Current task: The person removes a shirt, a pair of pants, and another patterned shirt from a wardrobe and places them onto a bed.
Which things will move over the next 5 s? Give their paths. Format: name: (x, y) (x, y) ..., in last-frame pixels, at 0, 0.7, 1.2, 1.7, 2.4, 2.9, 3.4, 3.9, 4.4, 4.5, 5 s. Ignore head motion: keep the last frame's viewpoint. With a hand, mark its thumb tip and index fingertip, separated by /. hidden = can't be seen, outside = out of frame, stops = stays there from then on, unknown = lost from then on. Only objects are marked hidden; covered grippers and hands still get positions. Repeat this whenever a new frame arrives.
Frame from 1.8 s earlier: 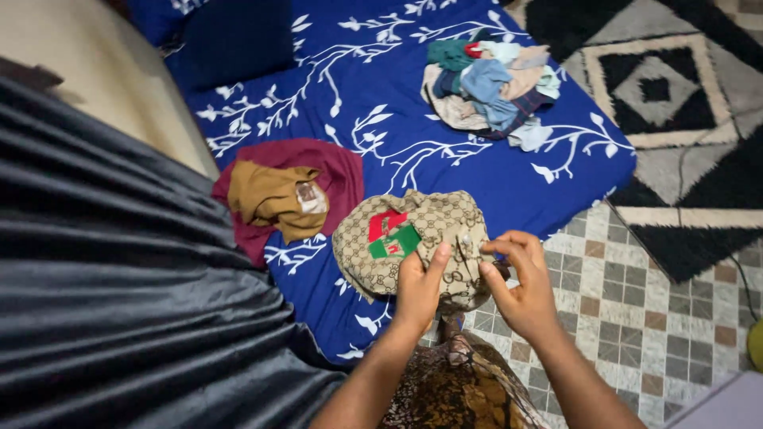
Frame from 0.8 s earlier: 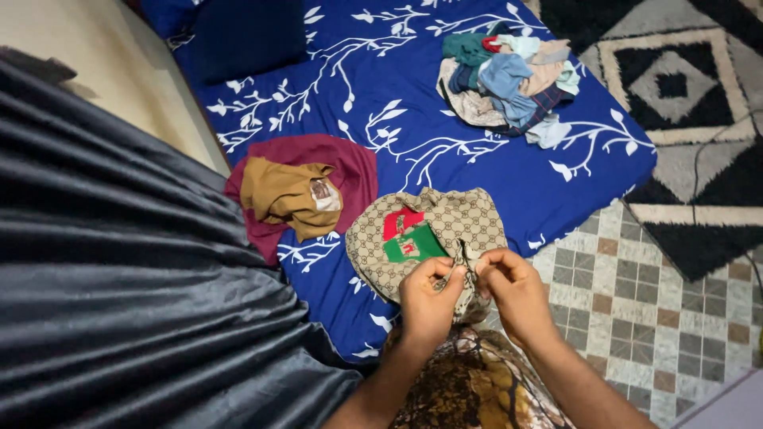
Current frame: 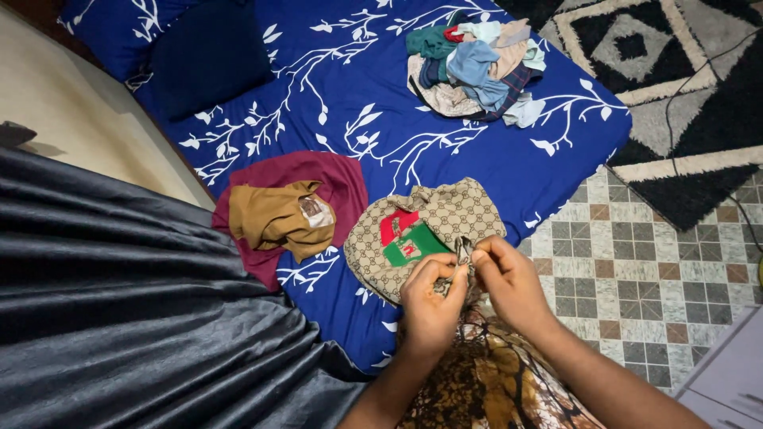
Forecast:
beige patterned shirt: (423, 234) (477, 215) (452, 192) (436, 183) (445, 158) (456, 128) (454, 124) (440, 125) (426, 142) (427, 142) (436, 158)
left hand: (462, 269)/(452, 277) (467, 197)/(473, 201) (446, 164)/(434, 143) (442, 175)/(442, 163) (410, 185)/(416, 176) (416, 189)/(423, 181) (436, 189)/(443, 183) (447, 180)/(458, 176) (439, 180)/(455, 177) (438, 183)/(454, 180) (459, 277)/(459, 230)
right hand: (476, 253)/(473, 262) (497, 247)/(487, 211) (500, 172)/(500, 156) (481, 231)/(487, 219) (476, 111)/(464, 111) (460, 212)/(464, 204) (495, 207)/(493, 210) (491, 147)/(491, 130) (454, 267)/(451, 249) (456, 257)/(454, 243) (480, 227)/(469, 226)

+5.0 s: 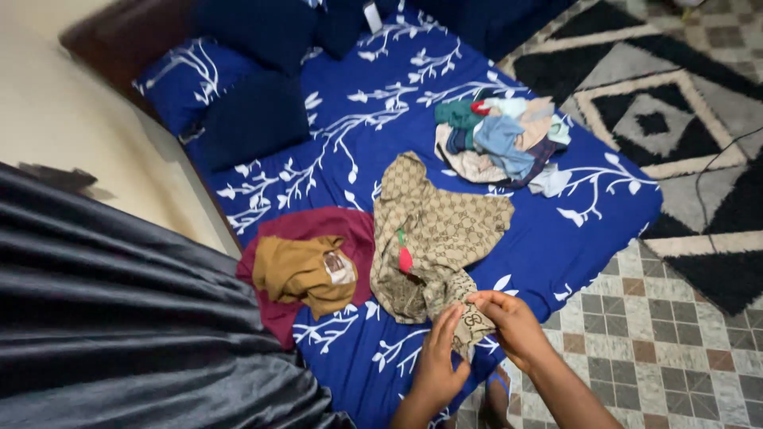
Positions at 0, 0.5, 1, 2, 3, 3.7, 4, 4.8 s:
beige patterned shirt: (435, 238) (442, 304) (425, 341) (385, 354) (375, 362) (381, 359) stops
left hand: (461, 355)/(458, 309) (458, 374)/(478, 363) (482, 411)/(464, 408) (418, 422)/(413, 423) outside outside outside (357, 406)/(359, 395)
right hand: (481, 302)/(470, 301) (493, 384)/(491, 359) (488, 407)/(494, 393) outside outside outside outside outside/(463, 428)

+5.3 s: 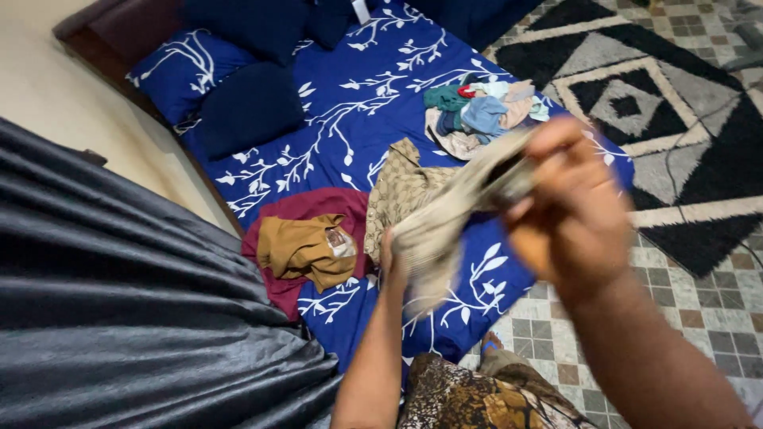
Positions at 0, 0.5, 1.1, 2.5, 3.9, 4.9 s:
beige patterned shirt: (435, 209) (409, 230) (447, 218) (391, 298) stops
left hand: (399, 229)/(403, 219) (461, 244)/(460, 213) (398, 282)/(364, 240) (640, 375)/(686, 350) unknown
right hand: (537, 171)/(541, 160) (429, 295)/(442, 247) (422, 214)/(418, 214) outside unknown

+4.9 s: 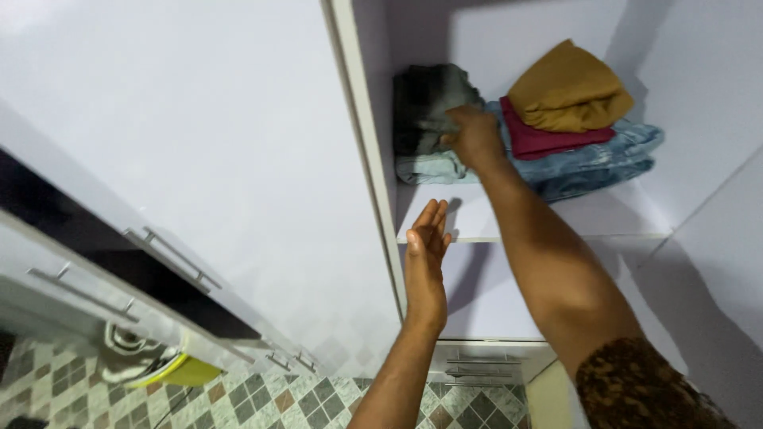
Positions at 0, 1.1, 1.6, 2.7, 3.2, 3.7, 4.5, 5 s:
grey jeans: (429, 105) outside outside outside hidden hidden outside outside
left hand: (409, 231)/(431, 200) outside/(328, 404) outside outside unknown
right hand: (442, 137)/(448, 111) (450, 366)/(410, 327) (318, 418)/(310, 396) outside unknown

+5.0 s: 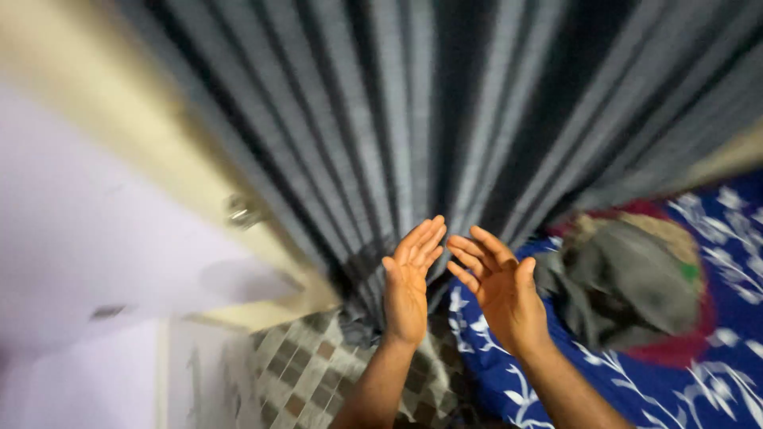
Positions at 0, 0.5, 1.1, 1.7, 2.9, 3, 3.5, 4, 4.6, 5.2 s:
mustard yellow garment: hidden outside outside outside (162, 354) (175, 357) (393, 407) (378, 325) (316, 253) (324, 192)
left hand: (383, 261)/(428, 221) (40, 427)/(102, 334) outside outside (220, 340)/(223, 324) (228, 335)/(233, 321) (351, 298)/(361, 283) (393, 273)/(401, 270) (352, 212)/(363, 204) (327, 159)/(331, 155)
right hand: (532, 260)/(473, 230) (237, 313)/(200, 303) outside outside (205, 280)/(194, 283) (235, 285)/(222, 285) (496, 330)/(485, 322) (432, 321)/(428, 299) (375, 255)/(381, 221) (434, 212)/(454, 187)

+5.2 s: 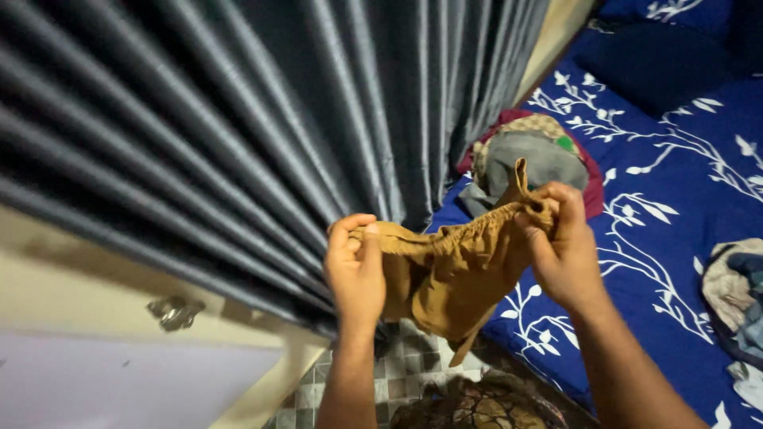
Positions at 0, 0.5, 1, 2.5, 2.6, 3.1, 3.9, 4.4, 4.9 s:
mustard yellow garment: (459, 272) (498, 236) (659, 16) hidden hidden hidden hidden (424, 318) (424, 318)
left hand: (373, 228)/(373, 220) (496, 214)/(493, 179) (489, 176)/(495, 149) outside outside unknown
right hand: (522, 226)/(531, 191) (553, 190)/(552, 158) outside outside/(228, 426) outside outside outside (246, 382)/(232, 356) (301, 392)/(273, 323)

